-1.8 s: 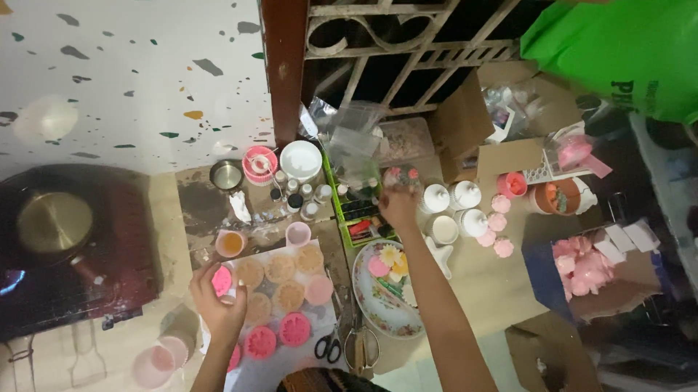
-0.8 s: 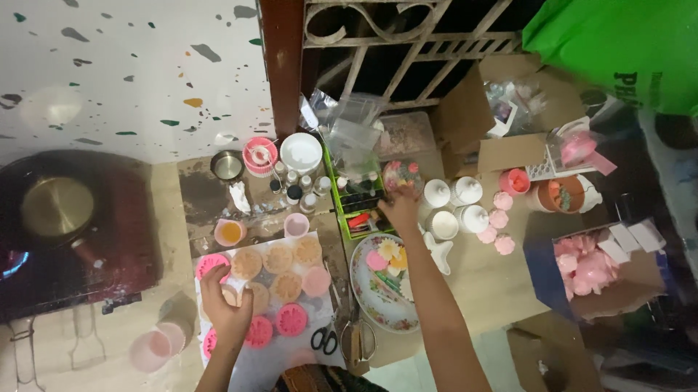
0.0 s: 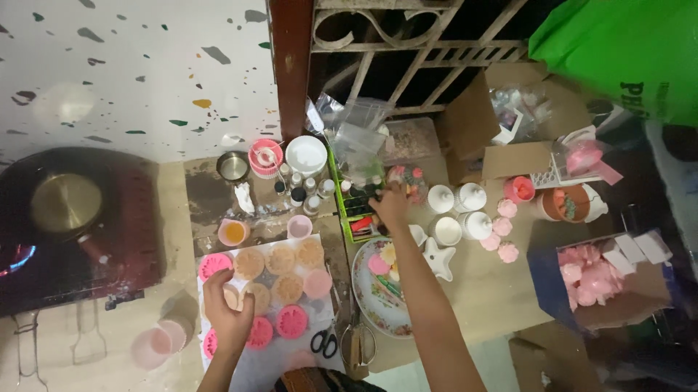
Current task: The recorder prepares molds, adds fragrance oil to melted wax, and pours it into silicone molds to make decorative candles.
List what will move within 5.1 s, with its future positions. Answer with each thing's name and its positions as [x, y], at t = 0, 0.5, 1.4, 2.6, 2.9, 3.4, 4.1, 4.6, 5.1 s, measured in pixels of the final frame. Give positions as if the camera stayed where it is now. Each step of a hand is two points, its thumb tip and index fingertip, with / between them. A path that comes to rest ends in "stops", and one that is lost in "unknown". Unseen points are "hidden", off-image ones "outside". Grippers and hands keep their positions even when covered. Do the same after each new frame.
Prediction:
small orange dropper bottle: hidden hidden hidden [373, 213] [339, 253] [325, 276] [336, 320] outside outside
black bottle cap: hidden hidden hidden [387, 213] [353, 246] [339, 266] [350, 314] outside outside
left hand: [248, 293]/[231, 273] [246, 295]/[230, 276] [244, 300]/[227, 282] [234, 295]/[226, 283] [224, 278]/[261, 267] [171, 314]/[215, 291] [199, 332]/[219, 316] [327, 292]/[335, 290] [466, 281]/[474, 281]
right hand: [370, 200]/[381, 193] [371, 203]/[377, 195] [364, 205]/[373, 203] [390, 215]/[394, 206] [361, 244]/[356, 239] [347, 265]/[345, 255] [353, 315]/[354, 308] outside outside

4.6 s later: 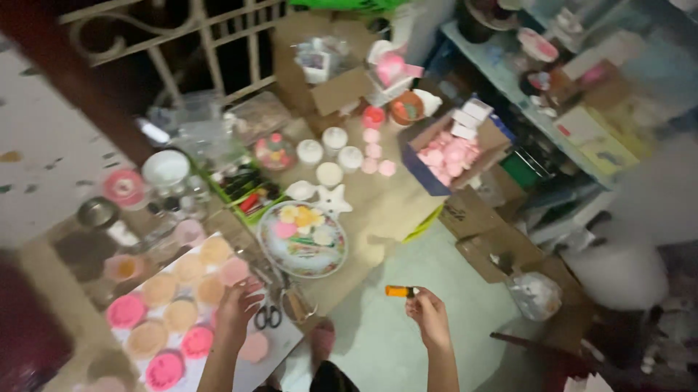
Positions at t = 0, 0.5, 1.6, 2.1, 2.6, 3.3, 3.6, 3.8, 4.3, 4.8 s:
small orange dropper bottle: [397, 291] [481, 265] hidden hidden [545, 173] [561, 149] [518, 199] [485, 222] [342, 368] [218, 383]
black bottle cap: [411, 292] [497, 268] hidden hidden hidden [581, 147] [535, 188] [508, 208] [353, 367] [226, 375]
white paper tissue: hidden hidden hidden [390, 109] [480, 55] [556, 168] [507, 223] [485, 241] [371, 385] outside
left hand: [237, 284]/[249, 279] [345, 206]/[355, 202] [402, 87]/[398, 88] [412, 96]/[408, 99] [479, 34]/[473, 42] [544, 155]/[541, 141] [487, 215]/[493, 201] [461, 240]/[463, 226] [336, 376]/[327, 359] [218, 391]/[218, 371]
right hand: [418, 291]/[409, 292] [505, 268]/[497, 268] unknown

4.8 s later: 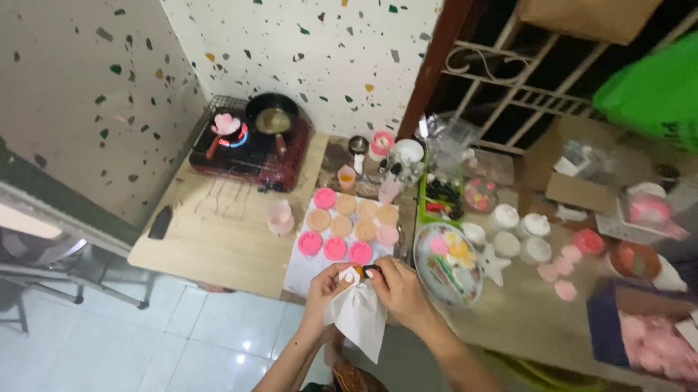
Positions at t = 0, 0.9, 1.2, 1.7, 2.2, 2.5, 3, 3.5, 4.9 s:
small orange dropper bottle: [359, 271] [362, 189] [353, 184] [352, 189] [351, 194] [350, 197] [353, 200] [341, 192] [342, 192]
black bottle cap: [371, 270] [375, 190] [364, 185] [353, 177] [354, 179] [354, 181] [354, 183] [346, 175] [351, 183]
white paper tissue: [359, 311] [342, 199] [338, 192] [336, 186] [341, 187] [347, 215] [349, 224] [338, 217] [328, 209]
left hand: [352, 276]/[358, 268] [315, 180]/[338, 199] [340, 186]/[333, 168] [341, 183]/[334, 167] [348, 193]/[354, 179] [349, 203]/[356, 190] [353, 204]/[366, 205] [335, 196]/[347, 193] [332, 189]/[343, 184]
right hand: [370, 273]/[376, 268] [376, 195]/[378, 186] [369, 184]/[367, 186] [356, 172]/[355, 179] [352, 159]/[358, 171] [348, 173]/[357, 176] [354, 188]/[355, 179] [343, 179]/[351, 174] [348, 195]/[347, 178]

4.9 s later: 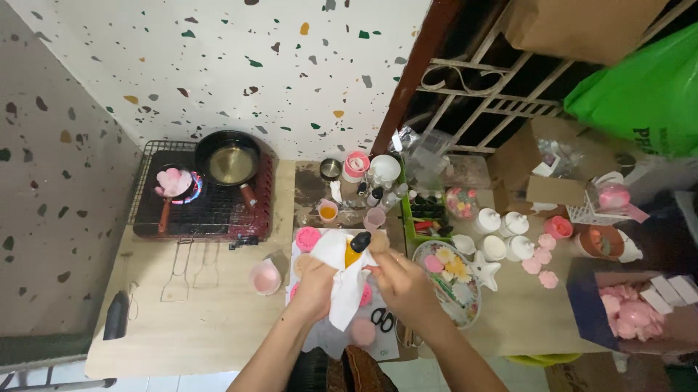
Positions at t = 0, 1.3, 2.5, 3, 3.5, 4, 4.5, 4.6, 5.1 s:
small orange dropper bottle: [352, 254] [367, 256] hidden hidden hidden hidden hidden hidden [329, 209]
black bottle cap: [361, 241] [382, 248] [447, 269] [447, 271] [448, 278] [448, 280] [447, 281] [446, 280] [381, 235]
white paper tissue: [341, 278] [347, 272] [311, 205] [320, 206] [321, 205] [321, 202] [319, 202] [318, 201] [316, 225]
left hand: [341, 253]/[350, 242] [354, 257]/[360, 242] [317, 209]/[312, 205] [323, 210]/[317, 207] [326, 208]/[320, 204] [325, 206]/[316, 198] [325, 206]/[316, 199] [324, 206]/[315, 199] [318, 213]/[322, 203]
right hand: [371, 271]/[366, 250] [379, 266]/[374, 231] [448, 271]/[446, 262] [449, 273]/[447, 267] [451, 280]/[450, 274] [451, 284]/[450, 277] [449, 285]/[450, 278] [449, 285]/[449, 276] [386, 245]/[388, 227]

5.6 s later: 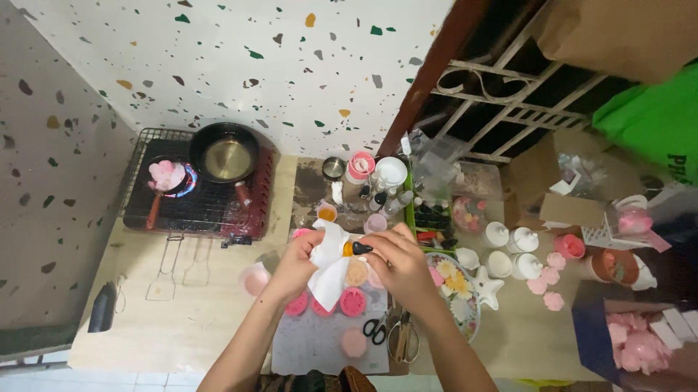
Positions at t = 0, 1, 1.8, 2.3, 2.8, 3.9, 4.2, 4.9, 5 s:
small orange dropper bottle: [348, 249] [379, 253] [436, 232] hidden hidden hidden hidden hidden hidden
black bottle cap: [361, 248] [385, 255] [438, 226] hidden hidden hidden hidden hidden hidden
white paper tissue: [329, 264] [366, 254] [361, 261] [371, 259] [321, 320] [219, 339] [207, 327] [215, 329] [227, 332]
thin metal stirring stick: hidden hidden hidden hidden hidden hidden [415, 266] [327, 210] [326, 211]
left hand: [336, 258]/[341, 240] [369, 258]/[366, 252] [348, 254]/[352, 251] [366, 262]/[369, 255] [320, 330]/[327, 327] [199, 328]/[219, 320] [185, 320]/[205, 309] [191, 326]/[208, 316] [205, 319]/[219, 318]
right hand: [367, 254]/[365, 241] [390, 255]/[388, 258] [435, 228]/[440, 226] [381, 269]/[381, 254] [328, 334]/[327, 324] [391, 302]/[401, 305] [407, 266]/[412, 266] [327, 214]/[326, 212] [327, 211]/[325, 207]

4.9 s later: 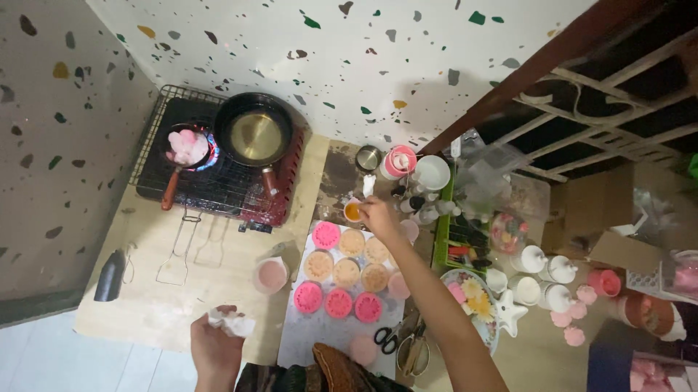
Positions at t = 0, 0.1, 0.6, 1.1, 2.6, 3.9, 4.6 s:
small pink cup of orange wax: [352, 210] [352, 210] [358, 215] [358, 214] [381, 209] [382, 287] [393, 290]
thin metal stirring stick: [359, 206] [358, 206] [362, 212] [365, 212] [390, 211] [429, 342] [429, 349]
left hand: [207, 316]/[225, 308] [221, 309]/[235, 309] [351, 233]/[343, 207] [364, 222]/[358, 202] [388, 228]/[387, 201] [394, 305]/[392, 270] [399, 310]/[401, 275]
right hand: [360, 213]/[360, 210] [362, 211]/[360, 206] [361, 218]/[360, 212] [367, 215]/[367, 213] [397, 209]/[392, 198] outside/[454, 389] [457, 391]/[453, 375]

